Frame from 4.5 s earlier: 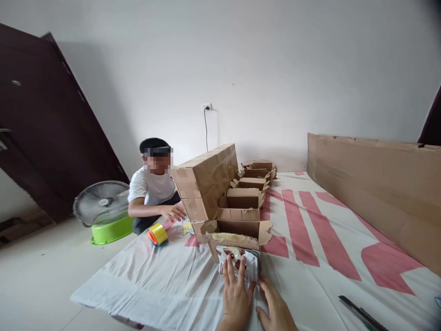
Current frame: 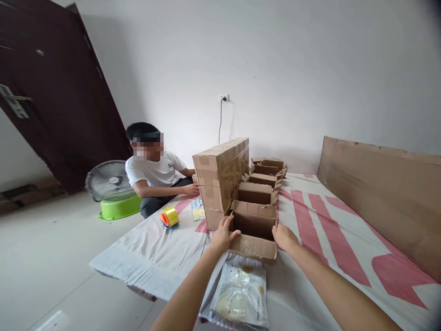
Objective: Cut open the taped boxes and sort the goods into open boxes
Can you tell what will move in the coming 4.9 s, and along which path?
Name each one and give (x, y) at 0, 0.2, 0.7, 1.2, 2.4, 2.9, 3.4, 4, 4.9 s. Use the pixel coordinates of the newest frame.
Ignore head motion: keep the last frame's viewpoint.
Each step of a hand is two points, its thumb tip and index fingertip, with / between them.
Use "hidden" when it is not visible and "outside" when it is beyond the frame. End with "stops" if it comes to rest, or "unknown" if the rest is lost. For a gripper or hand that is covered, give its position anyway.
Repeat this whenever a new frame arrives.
white packet with brown squares: (241, 292) (241, 292) (247, 289) (246, 257) (248, 258) (249, 261) stops
left hand: (237, 228)/(233, 216) (229, 248)/(224, 235) (232, 310)/(246, 287) (236, 245)/(229, 239) (236, 249)/(227, 242) (235, 246)/(235, 240) (227, 229)/(232, 224) (233, 229)/(238, 224) (236, 272)/(242, 252)
right hand: (271, 230)/(274, 228) (272, 232)/(276, 230) (272, 233)/(276, 230) (272, 234)/(276, 232) (241, 230)/(244, 229) (246, 231)/(241, 220) (249, 234)/(240, 223) (249, 234)/(241, 224) (261, 265)/(256, 253)

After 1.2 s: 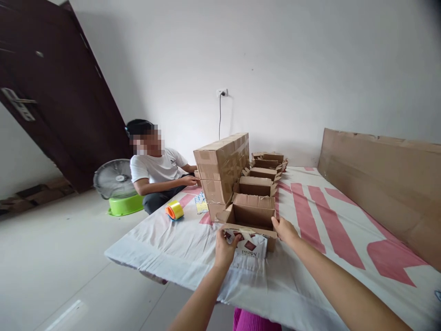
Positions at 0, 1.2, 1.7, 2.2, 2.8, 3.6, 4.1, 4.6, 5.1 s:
taped box with corrugated top: hidden hidden hidden hidden (184, 232) (184, 232) (184, 232) (187, 235) (206, 271)
small pale sticker: hidden hidden hidden hidden hidden hidden hidden (207, 239) (230, 290)
left hand: (237, 234)/(231, 229) (238, 238)/(229, 232) (236, 235)/(236, 229) (229, 219)/(233, 215) (234, 219)/(238, 215) (238, 258)/(243, 240) (207, 251)/(204, 244) (171, 223)/(164, 222) (185, 253)/(178, 249)
right hand: (272, 224)/(275, 222) (242, 219)/(245, 219) (246, 221)/(241, 211) (249, 224)/(241, 214) (249, 223)/(241, 214) (260, 251)/(256, 241) (277, 277)/(269, 272) (276, 276)/(270, 276) outside/(264, 277)

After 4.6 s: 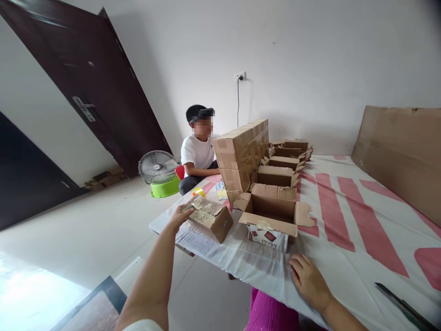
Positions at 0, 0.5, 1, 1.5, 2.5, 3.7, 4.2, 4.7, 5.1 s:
taped box with corrugated top: (209, 218) (225, 252) (343, 288) (347, 283) hidden (336, 277) stops
small pale sticker: (226, 223) (247, 270) (290, 286) (295, 288) (271, 276) outside outside hidden hidden
left hand: (195, 207)/(189, 205) (206, 234)/(201, 230) (286, 301)/(284, 276) (297, 299)/(293, 281) (273, 273)/(276, 279) outside unknown
right hand: (293, 266)/(287, 265) (281, 320)/(281, 266) (384, 315)/(381, 296) (395, 315)/(387, 308) unknown

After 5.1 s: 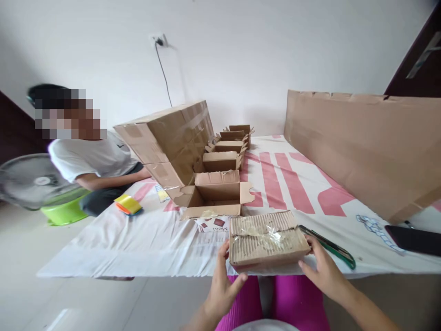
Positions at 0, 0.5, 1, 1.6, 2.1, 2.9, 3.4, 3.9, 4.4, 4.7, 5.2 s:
green utility knife: (329, 246) (329, 246) (329, 246) (329, 246) (329, 246) (329, 246) (329, 246) (321, 240) (328, 249) stops
left hand: (241, 269)/(230, 242) (242, 236)/(242, 223) (241, 227)/(246, 229) (246, 226)/(250, 229) (248, 227)/(251, 233) (248, 247)/(250, 243) (258, 242)/(249, 240) (258, 244)/(250, 244) (259, 247)/(252, 248) (260, 253)/(253, 253) (255, 254)/(251, 258)
right hand: (304, 255)/(301, 237) (309, 255)/(302, 242) (310, 258)/(304, 246) (289, 260)/(285, 248) (270, 257)/(262, 241) (265, 257)/(257, 248) (271, 261)/(261, 253) (311, 234)/(309, 228) (275, 245)/(266, 238) (277, 250)/(265, 243) (275, 243)/(267, 244)

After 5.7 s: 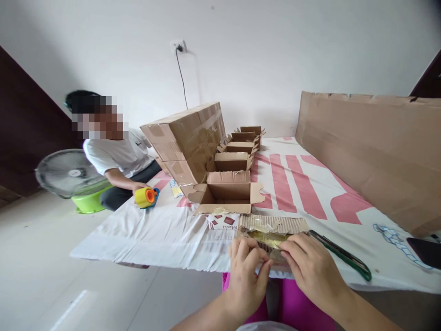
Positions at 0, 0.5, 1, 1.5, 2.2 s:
taped box with corrugated top: (274, 241) (274, 242) (275, 242) (274, 242) (287, 240)
left hand: (265, 257)/(267, 264) (264, 254)/(275, 249) (262, 252)/(271, 261) (259, 261)/(269, 267) (258, 268)/(259, 271)
right hand: (287, 249)/(280, 252) (286, 246)/(280, 250) (284, 244)/(279, 250) (285, 244)/(279, 249) (283, 270)/(276, 257)

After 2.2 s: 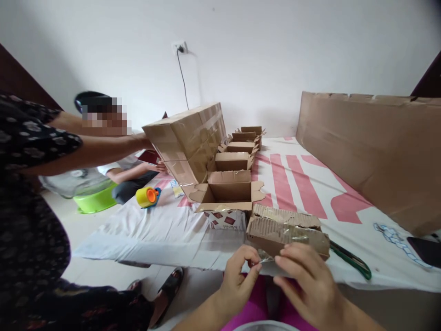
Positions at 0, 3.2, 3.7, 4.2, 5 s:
taped box with corrugated top: (287, 234) (287, 234) (287, 234) (287, 239) (288, 246)
left hand: (259, 266)/(259, 269) (222, 192)/(222, 186) (246, 196)/(246, 196) (276, 270)/(282, 241) (278, 260)/(274, 249)

